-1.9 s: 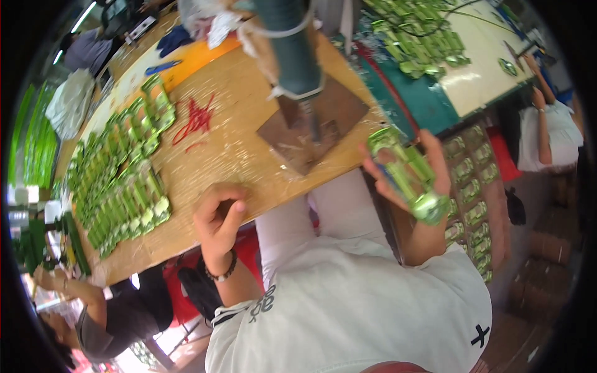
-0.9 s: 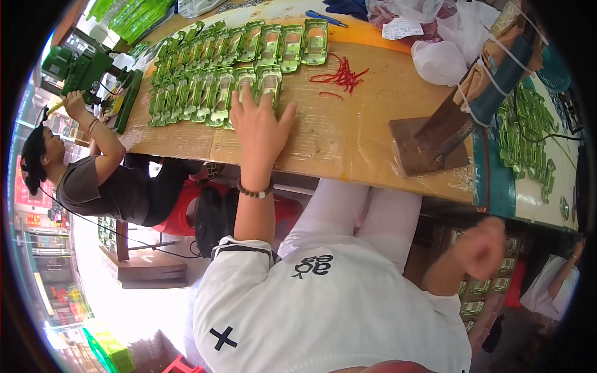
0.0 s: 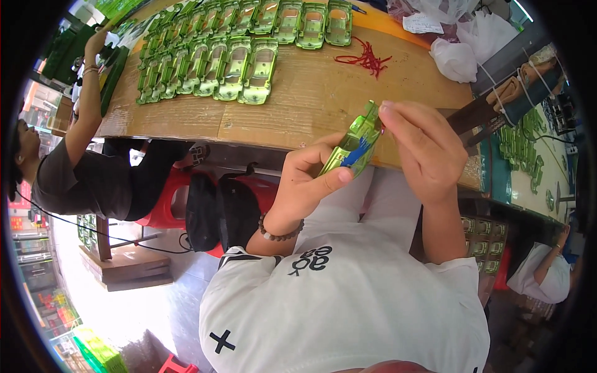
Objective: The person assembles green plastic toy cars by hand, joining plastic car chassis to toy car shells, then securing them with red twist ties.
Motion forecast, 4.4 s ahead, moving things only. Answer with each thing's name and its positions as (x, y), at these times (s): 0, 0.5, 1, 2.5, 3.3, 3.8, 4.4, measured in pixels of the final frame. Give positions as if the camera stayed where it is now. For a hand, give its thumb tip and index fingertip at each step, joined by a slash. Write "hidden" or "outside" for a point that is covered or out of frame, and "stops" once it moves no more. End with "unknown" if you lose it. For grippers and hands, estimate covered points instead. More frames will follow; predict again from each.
green toy car shell: (353, 145) (382, 157) (400, 178) (403, 221) (413, 203) (418, 184) (461, 176)
thin red plastic strip: (381, 123) (406, 137) (438, 141) (442, 215) (422, 184) hidden hidden
left hand: (349, 171)/(337, 176) (378, 184)/(362, 189) (382, 204)/(374, 193) (373, 203)/(401, 229) (387, 210)/(391, 207) (404, 210)/(389, 204) (402, 154)/(393, 102)
right hand: (396, 128)/(388, 107) (411, 153)/(412, 125) (432, 172)/(449, 145) (437, 236)/(441, 214) (417, 217)/(443, 181) (411, 198)/(440, 173) (462, 163)/(451, 148)

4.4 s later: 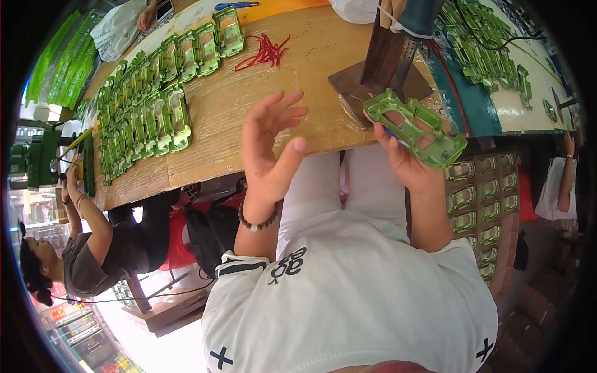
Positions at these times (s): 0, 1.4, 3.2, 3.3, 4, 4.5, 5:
green toy car shell: (414, 129) (436, 131) (429, 133) (429, 132) (487, 138) (520, 91) (523, 88)
left hand: (310, 142)/(279, 91) (321, 141)/(315, 114) unknown
right hand: (416, 111)/(392, 100) (429, 105)/(386, 99) (436, 103)/(407, 96) (436, 103)/(407, 96) (504, 128)/(474, 103) (524, 86)/(525, 86) (446, 189)/(450, 189)

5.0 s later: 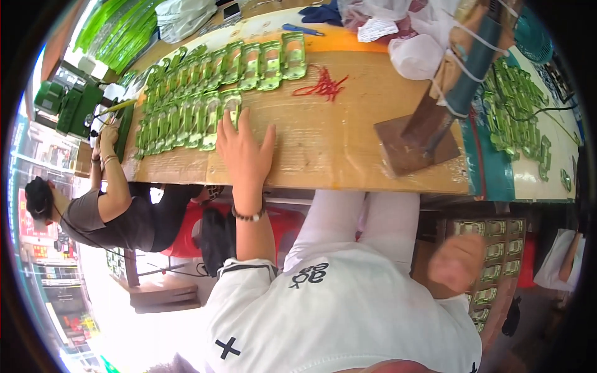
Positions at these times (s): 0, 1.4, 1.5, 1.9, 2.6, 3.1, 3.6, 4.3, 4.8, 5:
green toy car shell: (230, 112) (251, 146) (257, 147) (290, 174) (311, 174) (322, 188) (382, 224) (444, 180) (448, 181) (450, 183)
thin red plastic strip: hidden (324, 104) (319, 107) (317, 150) (339, 153) (351, 173) hidden hidden hidden hidden
left hand: (267, 125)/(248, 115) (275, 157)/(257, 146) (281, 162)/(261, 149) (300, 190)/(299, 173) (319, 190)/(317, 175) (332, 207)/(323, 188) (363, 270)/(375, 230) (367, 172)/(365, 154) stops
right hand: (451, 241)/(454, 241) (330, 95)/(332, 92) (325, 95)/(324, 90) (335, 149)/(317, 137) (360, 154)/(343, 141) (334, 191)/(354, 166) (404, 207)/(406, 182) (442, 154)/(418, 147) (441, 156)/(412, 148) (443, 161)/(414, 152)

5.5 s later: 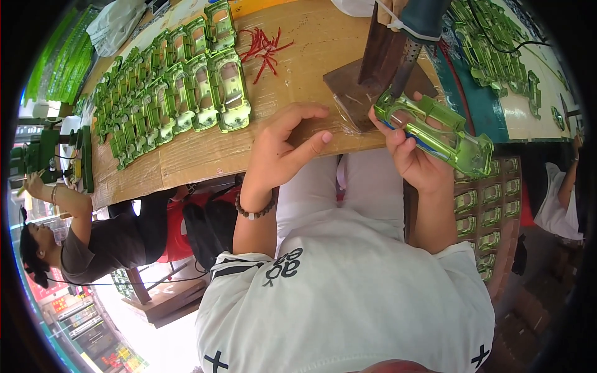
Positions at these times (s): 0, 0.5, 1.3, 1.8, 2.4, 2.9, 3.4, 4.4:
green toy car shell: (433, 132) (435, 133) (437, 134) (437, 137) (424, 153) (535, 124) (542, 118) (534, 104)
green toy car shell: (230, 90) (230, 90) (230, 90) (230, 90) (230, 90) (230, 90) (230, 90) (240, 120)
left hand: (328, 135)/(322, 115) (328, 136)/(322, 115) (328, 136)/(322, 116) (328, 136)/(323, 116) (323, 139)/(321, 118) (320, 138)/(316, 119) (311, 122)/(308, 110) (257, 144)/(224, 125)
right hand: (423, 100)/(386, 94) (425, 104)/(387, 97) (440, 94)/(422, 103) (438, 99)/(420, 97) (444, 118)/(414, 115) (537, 122)/(540, 118) (542, 108)/(547, 103) (280, 78)/(277, 76)

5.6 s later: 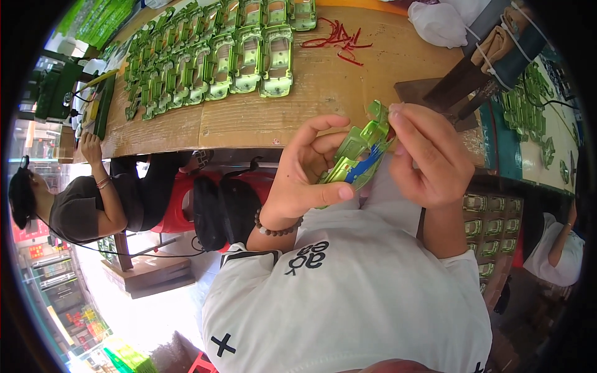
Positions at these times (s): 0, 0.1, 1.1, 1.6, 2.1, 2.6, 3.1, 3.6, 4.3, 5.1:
green toy car shell: (357, 154) (363, 153) (389, 157) (461, 175) (468, 156) (474, 161) (474, 165) (472, 159) (471, 161) (468, 163)
left hand: (353, 194)/(343, 116) (357, 194)/(344, 116) (385, 201)/(361, 136) (361, 118)/(349, 87) outside outside (374, 321)/(376, 295) (356, 102)/(352, 103) (355, 103)/(351, 105) (348, 104)/(346, 106)
right hand: (402, 139)/(397, 114) (397, 147)/(399, 120) (385, 177)/(415, 137) (463, 157)/(444, 143) (466, 126)/(433, 117) (471, 129)/(446, 126) (469, 130)/(439, 120) (481, 132)/(453, 115) (482, 132)/(454, 116) (479, 134)/(459, 124)

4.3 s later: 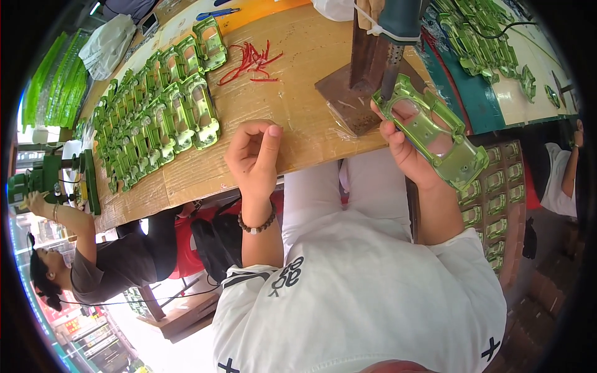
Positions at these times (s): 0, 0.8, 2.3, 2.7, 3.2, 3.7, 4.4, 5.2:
green toy car shell: (430, 132) (426, 136) (525, 88) stops
green toy car shell: (201, 112) (201, 112) (211, 95) (219, 142) (219, 166) (255, 185) (264, 186) (275, 199)
thin red plastic strip: (265, 80) (265, 80) (265, 80) (263, 79) (248, 121) (264, 155) (279, 157) hidden
left hand: (274, 126)/(272, 129) (270, 129)/(269, 131) (238, 114)/(219, 107) (240, 156)/(211, 143) (240, 190)/(214, 171) (268, 224)/(245, 184) (279, 229)/(255, 182) (301, 239)/(267, 189)
right hand: (431, 96)/(389, 92) (428, 99)/(395, 100) (415, 189)/(409, 189) (278, 83)/(276, 79) (269, 121)/(252, 112) (288, 151)/(255, 139) (308, 158)/(275, 142) (311, 182)/(305, 146)

